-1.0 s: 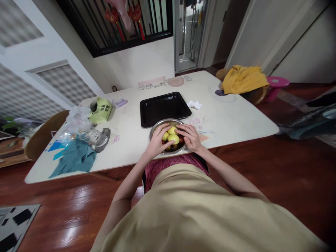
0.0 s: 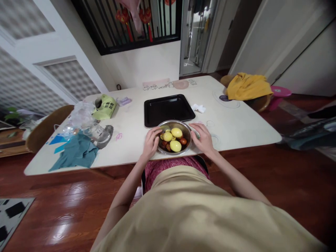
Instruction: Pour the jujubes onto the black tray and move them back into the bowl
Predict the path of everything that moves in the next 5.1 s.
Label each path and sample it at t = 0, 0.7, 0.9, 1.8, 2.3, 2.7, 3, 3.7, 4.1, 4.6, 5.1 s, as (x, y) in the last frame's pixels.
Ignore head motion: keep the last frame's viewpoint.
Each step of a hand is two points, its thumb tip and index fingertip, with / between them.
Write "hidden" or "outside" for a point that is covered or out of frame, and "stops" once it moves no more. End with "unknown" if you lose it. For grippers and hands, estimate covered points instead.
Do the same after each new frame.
steel bowl: (174, 137) (174, 137) (174, 137) (174, 137) (174, 137) (174, 137) (174, 137) (174, 137) (174, 137) (173, 130) (168, 108)
large yellow jujube: (167, 137) (167, 137) (167, 137) (163, 137) (161, 137) (163, 132) (166, 132) (167, 130) (167, 130) (166, 124) (160, 107)
large yellow jujube: (177, 132) (177, 132) (177, 132) (176, 131) (177, 132) (177, 132) (177, 132) (177, 132) (177, 132) (177, 124) (168, 106)
large yellow jujube: (175, 146) (175, 146) (175, 146) (173, 141) (173, 140) (173, 140) (173, 140) (173, 140) (173, 140) (174, 133) (165, 113)
left hand: (158, 137)/(162, 131) (158, 137)/(163, 132) (163, 139)/(165, 131) (166, 139)/(168, 129) (162, 139)/(162, 128) (165, 136)/(158, 118) (167, 133)/(166, 125) (155, 132)/(159, 130) (155, 132)/(159, 130) (152, 133)/(155, 126) (156, 133)/(154, 122)
right hand: (192, 131)/(187, 126) (190, 133)/(187, 127) (181, 140)/(180, 137) (173, 144)/(171, 136) (185, 133)/(182, 130) (186, 133)/(183, 131) (186, 133)/(183, 131) (186, 133)/(183, 131) (188, 133)/(188, 129) (188, 130)/(188, 129) (178, 105)/(176, 106)

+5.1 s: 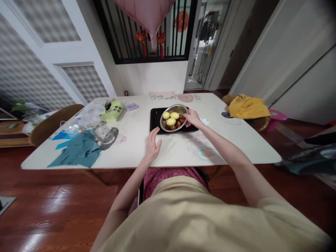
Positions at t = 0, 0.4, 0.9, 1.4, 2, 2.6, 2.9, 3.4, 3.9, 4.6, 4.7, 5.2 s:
steel bowl: (174, 118) (172, 114) (179, 111) (184, 121) (179, 151) stops
large yellow jujube: (166, 115) (161, 121) (156, 123) stops
large yellow jujube: (175, 115) (167, 118) (159, 117) stops
large yellow jujube: (171, 122) (159, 127) stops
mottled dark red jujube: hidden hidden (176, 128) (176, 128) (176, 128) (179, 126) (181, 125) (178, 147) stops
left hand: (160, 140)/(160, 129) (163, 140)/(162, 130) (163, 140)/(163, 131) (161, 140)/(161, 130) (160, 146)/(167, 137) (161, 148)/(169, 143) (161, 148)/(169, 144) stops
right hand: (183, 116)/(181, 117) (179, 109)/(179, 109) (183, 104)/(180, 102) (193, 114)/(191, 113) (178, 133)/(179, 135) (174, 130)/(176, 128) (176, 128)/(177, 126) (178, 150)/(174, 148) (178, 151)/(174, 146) (181, 124)/(177, 121) (179, 124)/(175, 120) (179, 126)/(176, 122)

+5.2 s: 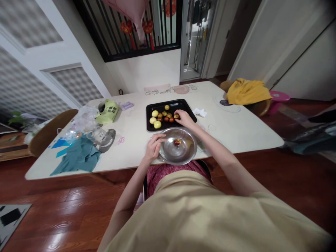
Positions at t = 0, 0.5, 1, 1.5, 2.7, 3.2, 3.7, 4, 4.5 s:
small yellow-green jujube: (176, 116) (169, 142) stops
red jujube: (166, 119) (166, 119) (166, 119) (166, 119) (179, 145) (179, 148) stops
left hand: (159, 144)/(167, 141) (158, 144)/(167, 140) (157, 142)/(164, 139) (163, 124)/(165, 119) (180, 150)/(184, 147) (178, 152)/(183, 148) (175, 143)/(178, 138) (158, 135)/(160, 133) (157, 139)/(165, 137)
right hand: (176, 120)/(173, 117) (169, 145)/(165, 142) (174, 139)/(172, 134) (195, 132)/(189, 134) (194, 132)/(187, 135) (194, 132)/(187, 135) (194, 132)/(187, 136) (194, 132)/(189, 135) (181, 121)/(178, 120)

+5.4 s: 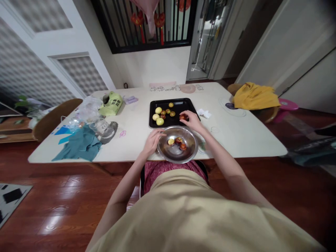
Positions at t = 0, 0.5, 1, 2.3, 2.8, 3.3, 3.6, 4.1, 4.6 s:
red jujube: (183, 117) (176, 149) stops
olive-green jujube: (173, 114) (173, 114) (173, 114) (173, 114) (171, 115) (171, 128) (167, 143) (168, 148) (170, 148)
left hand: (159, 136)/(167, 136) (159, 136)/(167, 137) (159, 136)/(167, 137) (169, 117)/(173, 114) (171, 118)/(175, 115) (173, 132)/(174, 126) (168, 147)/(171, 142) (167, 149)/(169, 147) (169, 145)/(170, 145)
right hand: (180, 121)/(179, 117) (175, 152)/(169, 150) (178, 152)/(172, 153) (196, 132)/(188, 134) stops

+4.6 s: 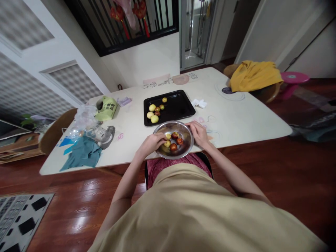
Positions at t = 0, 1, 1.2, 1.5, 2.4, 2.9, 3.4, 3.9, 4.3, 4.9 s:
small yellow jujube: (164, 99) (164, 99) (165, 100) (165, 102) (175, 132) (173, 140) stops
left hand: (166, 141)/(167, 142) (157, 138)/(165, 137) (157, 138)/(165, 138) (157, 138)/(165, 138) (157, 138)/(165, 138) (156, 138)/(165, 138) (157, 138)/(165, 138) (156, 137)/(164, 137) (156, 119)/(157, 116) (162, 117)/(161, 113)
right hand: (191, 125)/(184, 127) (170, 104)/(166, 99) (165, 102)/(162, 98) (165, 103)/(164, 102) (173, 134)/(170, 130) (172, 143)/(169, 141) (173, 141)/(169, 141) (190, 126)/(186, 129) stops

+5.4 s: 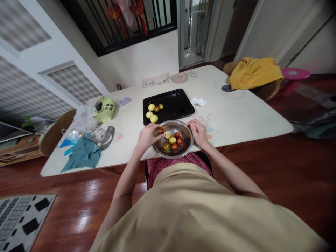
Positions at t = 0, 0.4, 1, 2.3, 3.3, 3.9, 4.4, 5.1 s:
red-brown jujube: (160, 131) (162, 138) (164, 139) (161, 137) stops
small green-brown jujube: (161, 106) (161, 106) (161, 106) (161, 106) (165, 107) (171, 126) (173, 129) (172, 130)
left hand: (162, 133)/(162, 129) (162, 141)/(164, 138) (164, 139)/(165, 136) (156, 136)/(165, 132) (159, 138)/(167, 133) (158, 137)/(166, 133) stops
right hand: (190, 124)/(185, 128) (191, 123)/(186, 128) (191, 124)/(185, 128) (187, 117)/(184, 122) (166, 111)/(162, 108) (171, 129)/(168, 128) (174, 131)/(168, 130) (184, 131)/(179, 131)

